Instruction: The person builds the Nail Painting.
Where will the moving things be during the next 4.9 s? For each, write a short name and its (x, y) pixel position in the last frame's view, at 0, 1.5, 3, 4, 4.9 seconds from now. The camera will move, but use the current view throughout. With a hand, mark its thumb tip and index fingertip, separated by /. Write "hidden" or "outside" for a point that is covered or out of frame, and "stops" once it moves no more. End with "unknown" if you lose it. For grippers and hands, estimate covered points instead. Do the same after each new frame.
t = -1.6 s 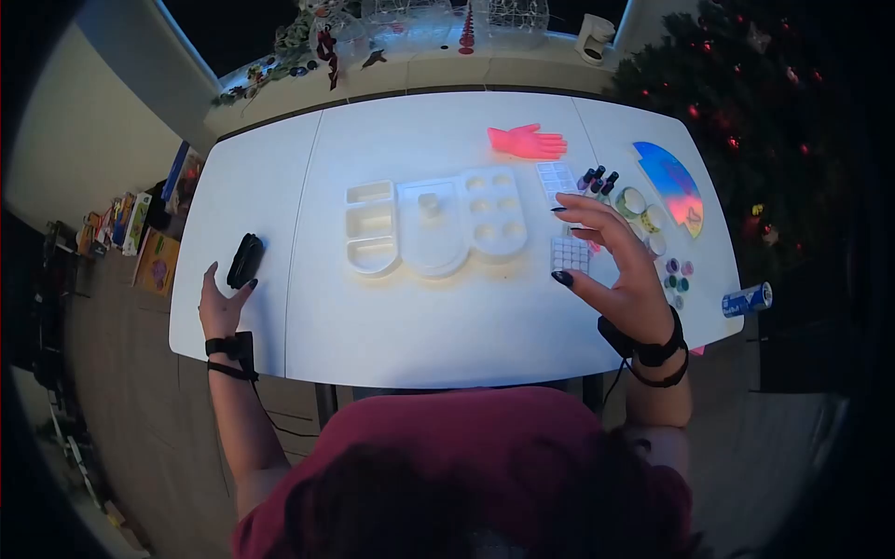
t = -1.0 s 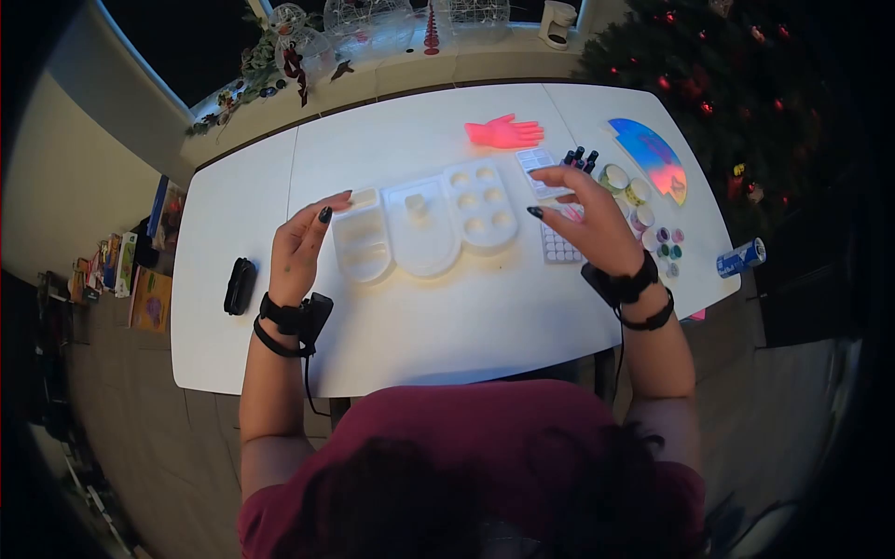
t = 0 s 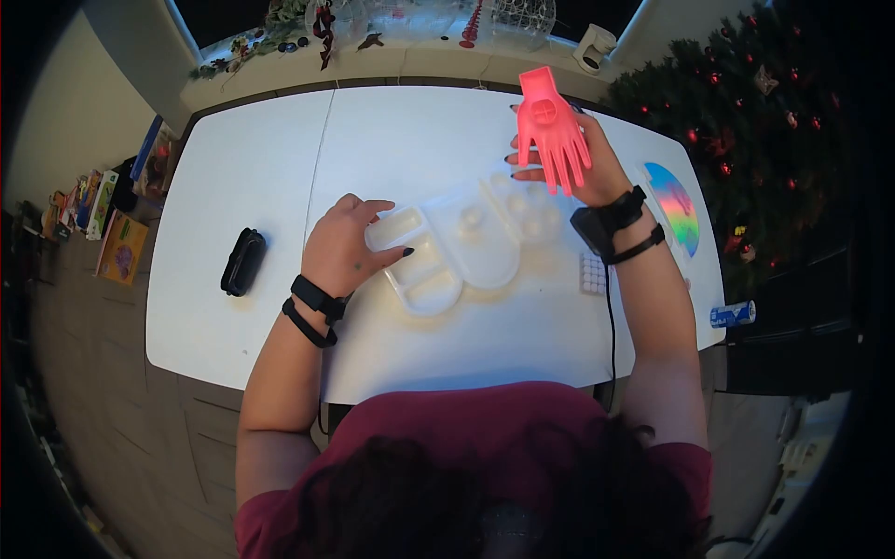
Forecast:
pink practice hand: (550, 126) (490, 209) (492, 195) (502, 233) (502, 233)
purple nail polish bottle: (639, 211) (639, 211) (639, 211) (612, 195) (420, 194)
left hand: (393, 246)/(386, 204) (405, 242)/(407, 216) (402, 225)/(409, 206) (404, 224)/(402, 210) (406, 224)/(403, 191)
right hand: (565, 105)/(520, 115) (491, 193)/(481, 196) (473, 216)/(501, 187) (628, 190)/(614, 182) (440, 178)/(424, 180)

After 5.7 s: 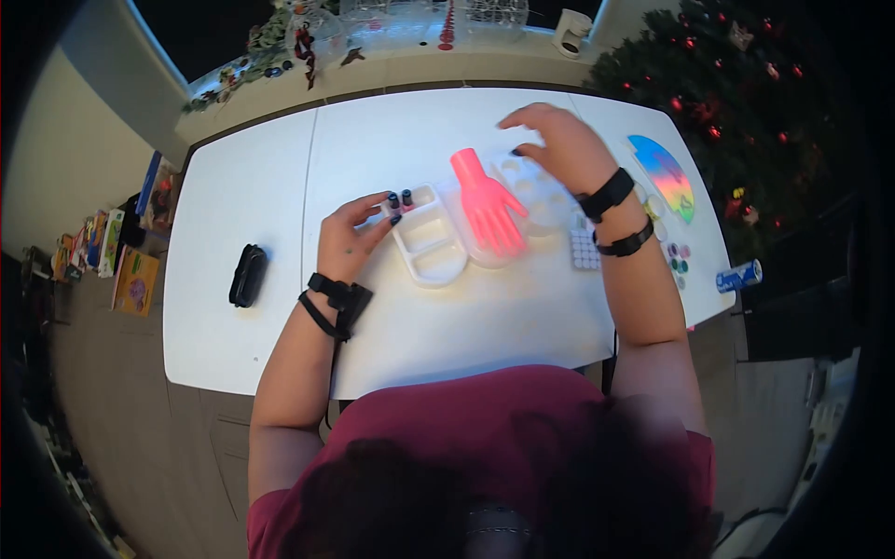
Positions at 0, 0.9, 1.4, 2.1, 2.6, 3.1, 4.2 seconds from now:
light pink nail polish bottle: hidden (603, 180) (459, 171) (416, 192) (421, 197) hidden (422, 191)
right hand: (523, 149)/(508, 125) (626, 167)/(608, 165) (473, 169)/(461, 161) (425, 184)/(406, 186) (426, 185)/(429, 178) (416, 192)/(408, 185) (535, 145)/(532, 121)

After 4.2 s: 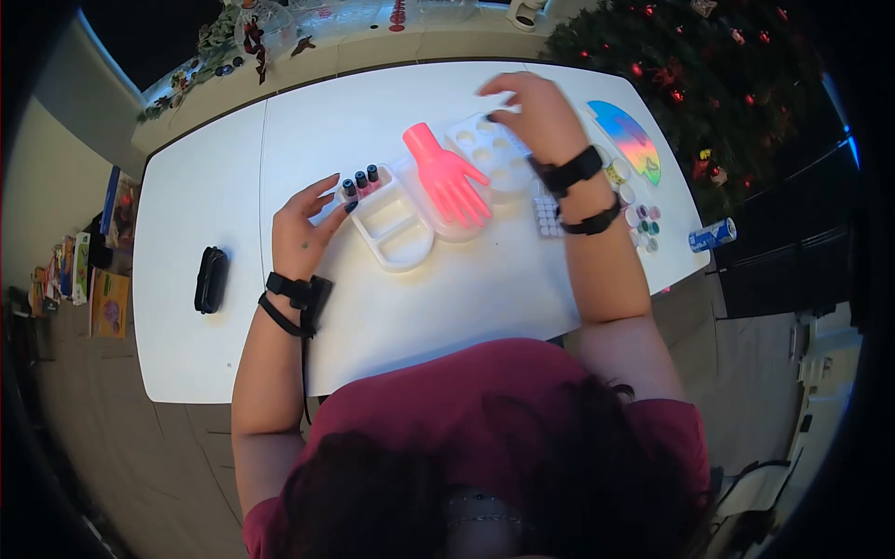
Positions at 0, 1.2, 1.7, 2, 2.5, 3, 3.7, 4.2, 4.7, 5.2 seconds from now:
pair of black-capped nail polish bottles: hidden (371, 213) (356, 196) stops
clear pack of white nail pieces: (548, 215) (548, 215) (548, 215) (548, 215) (551, 218) (546, 216) (533, 240) (356, 211) (376, 215) (372, 220)
left hand: (346, 205)/(335, 174) (354, 220)/(342, 178) (338, 208)/(317, 159) (355, 209)/(348, 170) (383, 227)/(387, 216) (368, 225)/(371, 207) (450, 265)/(455, 229) (355, 216)/(350, 203) (363, 212)/(358, 198) (356, 213)/(357, 202)
right hand: (490, 115)/(485, 90) (382, 202)/(368, 204) (469, 198)/(451, 166) (646, 204)/(649, 178) (588, 221)/(578, 191) (558, 233)/(552, 195) (554, 237)/(564, 215) (548, 216)/(556, 185) (585, 198)/(585, 187) (561, 184)/(559, 180)

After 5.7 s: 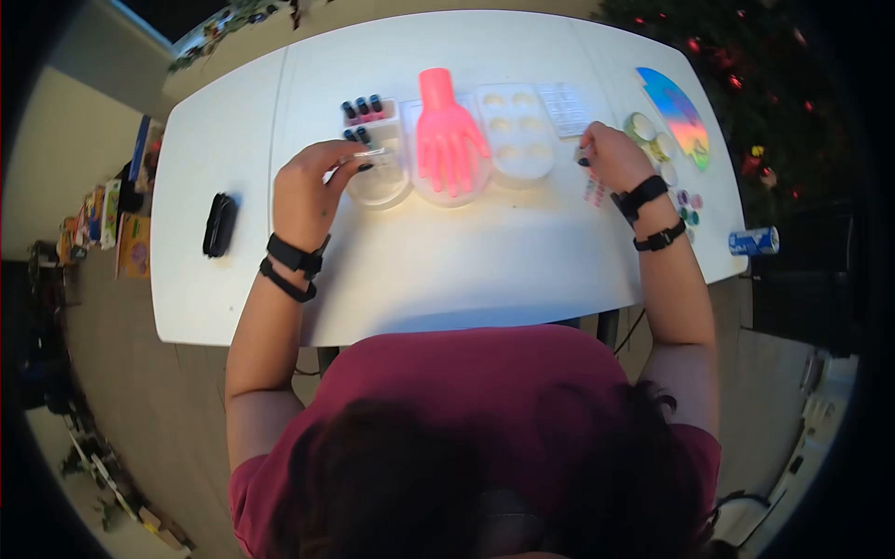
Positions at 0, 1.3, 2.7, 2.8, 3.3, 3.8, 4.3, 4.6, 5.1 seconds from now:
small green nail sticker piece: (580, 154) (514, 52) (569, 99) (600, 155) hidden hidden hidden hidden hidden
small pink tweezers: (599, 172) (599, 172) (599, 172) (599, 172) (585, 173) (570, 165) (571, 160) (512, 133) (390, 94)
left hand: (356, 162)/(356, 144) (281, 135)/(298, 133) (289, 144)/(308, 138) (292, 145)/(313, 139) (276, 140)/(302, 137) (284, 141)/(307, 138) (282, 139)/(308, 140) (284, 140)/(309, 140) (265, 138)/(299, 136)
right hand: (590, 150)/(590, 142) (520, 52)/(525, 40) (580, 103)/(582, 90) (613, 152)/(611, 137) (604, 181)/(607, 177) (585, 172)/(590, 164) (585, 168)/(587, 162) (558, 119)/(560, 112) (414, 79)/(411, 82)

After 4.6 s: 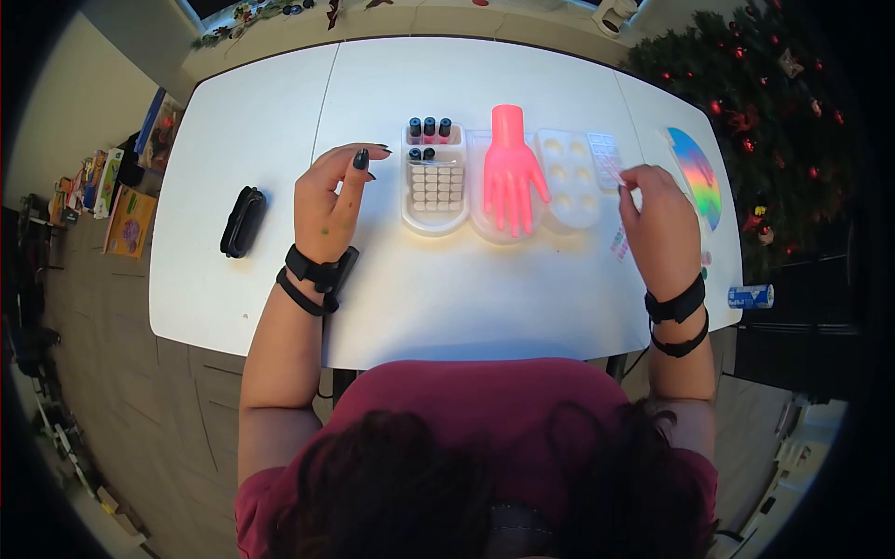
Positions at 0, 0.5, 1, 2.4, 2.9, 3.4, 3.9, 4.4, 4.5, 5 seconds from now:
small pink tweezers: (569, 182) (467, 122) (459, 130) stops
nail sticker strip: (621, 243) hidden hidden (627, 227) (501, 136) (468, 170) (480, 168) stops
left hand: (364, 147)/(382, 153) (338, 140)/(369, 145) (340, 147)/(372, 149) (411, 185)/(413, 153) (414, 200)/(416, 184) (406, 202)/(417, 187) (403, 200)/(414, 164) (366, 205)/(357, 170) (361, 206)/(352, 169) (350, 209)/(346, 174)
right hand: (628, 183)/(630, 176) (497, 114)/(493, 115) (500, 109)/(490, 107) (645, 207)/(654, 197) (532, 124)/(533, 108) (489, 149)/(497, 123) (634, 180)/(648, 158) (723, 263)/(730, 252) (723, 262)/(730, 251) (700, 206)/(704, 189)

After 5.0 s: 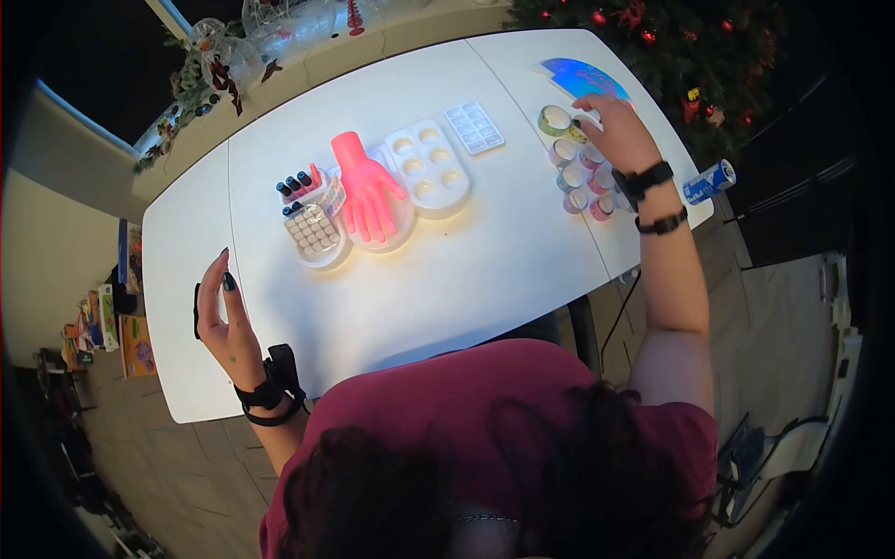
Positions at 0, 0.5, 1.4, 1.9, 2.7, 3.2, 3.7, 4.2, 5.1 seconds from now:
green nail sticker roll: (554, 120) (521, 113) (426, 252) (406, 252) (413, 244) stops
yellow nail sticker roll: (580, 130) (573, 122) (558, 106) (415, 254) (412, 248) (420, 239) (423, 248) (421, 247) hidden
pink nail sticker roll: (562, 151) (562, 151) (562, 151) (562, 151) (562, 151) (562, 151) (553, 147) (490, 191) (423, 239)
left hand: (229, 278)/(224, 254) (316, 222)/(320, 189) (413, 238)/(435, 202) (410, 248)/(420, 194) (398, 237)/(408, 189) (410, 244)/(426, 204) (413, 251)/(432, 215) (411, 245)/(429, 211) (418, 252)/(430, 210)
right hand: (583, 119)/(580, 100) (533, 95)/(531, 92) (558, 116)/(552, 93) (442, 265)/(423, 240) (435, 257)/(412, 225) (502, 198)/(495, 159) (552, 148)/(554, 130) (500, 206)/(497, 167) (444, 244)/(429, 227)

